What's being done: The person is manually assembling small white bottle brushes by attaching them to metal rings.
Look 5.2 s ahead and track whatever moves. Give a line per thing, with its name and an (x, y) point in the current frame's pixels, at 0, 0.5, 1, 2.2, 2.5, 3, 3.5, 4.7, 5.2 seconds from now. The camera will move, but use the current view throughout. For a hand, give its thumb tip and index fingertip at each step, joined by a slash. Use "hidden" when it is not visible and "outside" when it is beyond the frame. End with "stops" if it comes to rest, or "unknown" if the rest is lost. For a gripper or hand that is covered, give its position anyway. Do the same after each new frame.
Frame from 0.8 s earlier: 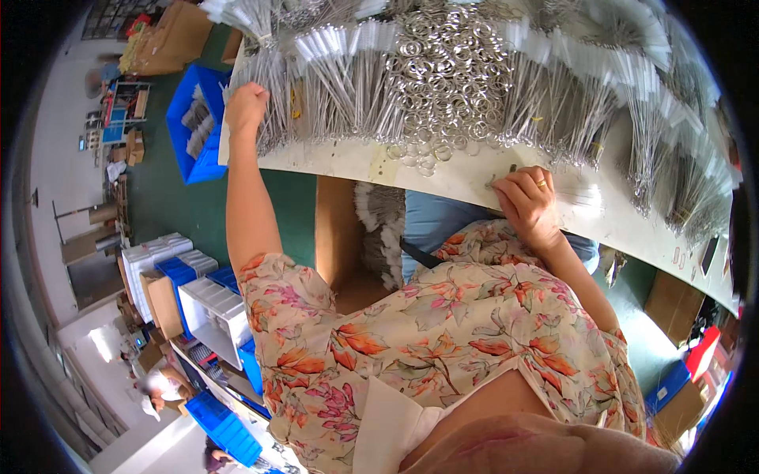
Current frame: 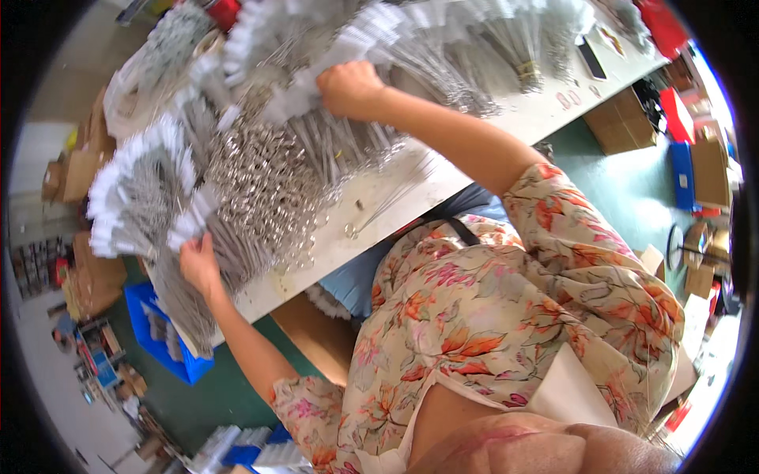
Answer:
metal ring with long white brushes: (389, 199) (389, 199) (389, 199) (389, 199) (389, 199) (389, 199) (395, 192) (354, 225) (349, 233)
bunch of small white wire brushes: hidden hidden hidden (376, 215) (336, 209) (393, 239) hidden (364, 225) (355, 224)
left hand: (204, 231)/(195, 239) (173, 238)/(175, 236) (195, 229)/(202, 217) (363, 177)/(358, 171) (354, 219)/(261, 168) (397, 246)/(378, 230) (370, 231)/(353, 222) (340, 225)/(337, 219) (335, 240)/(325, 213)
right hand: (334, 95)/(333, 89) (428, 21)/(441, 17) (565, 2)/outside (345, 122)/(326, 137) (337, 193)/(334, 203) (396, 233)/(405, 246) (462, 168)/(460, 169) (379, 225)/(373, 224) (360, 229)/(353, 234)

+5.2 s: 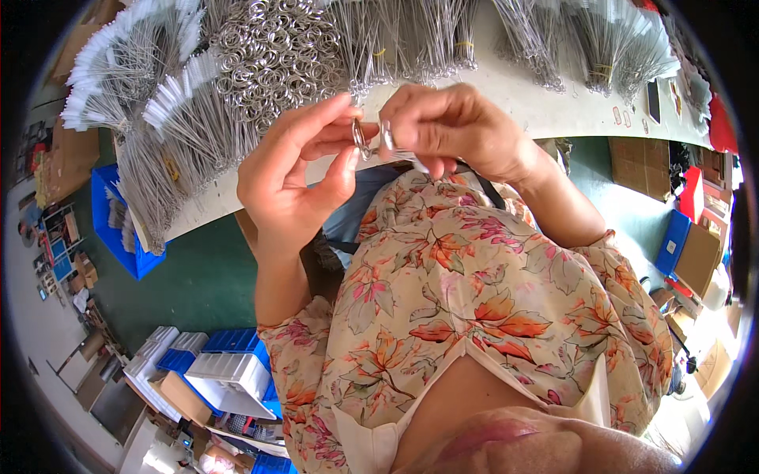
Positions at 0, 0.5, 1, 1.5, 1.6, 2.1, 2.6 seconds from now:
metal ring with long white brushes: (374, 148) (369, 147) (374, 134) (376, 150) (374, 149) (331, 178) (232, 247)
bunch of small white wire brushes: (390, 137) (360, 112) (356, 94) (360, 125) (362, 121) (317, 155) (227, 240)
left hand: (357, 151)/(357, 111) (334, 132)/(326, 86) (341, 123)/(325, 79) (335, 116)/(330, 81) (328, 117)/(330, 94) (281, 153)/(284, 136) (184, 254)/(192, 233)
right hand: (397, 146)/(381, 151) (376, 113)/(371, 108) (374, 93)/(366, 100) (376, 125)/(365, 120) (377, 124)/(364, 122) (332, 154)/(327, 152) (242, 233)/(233, 230)

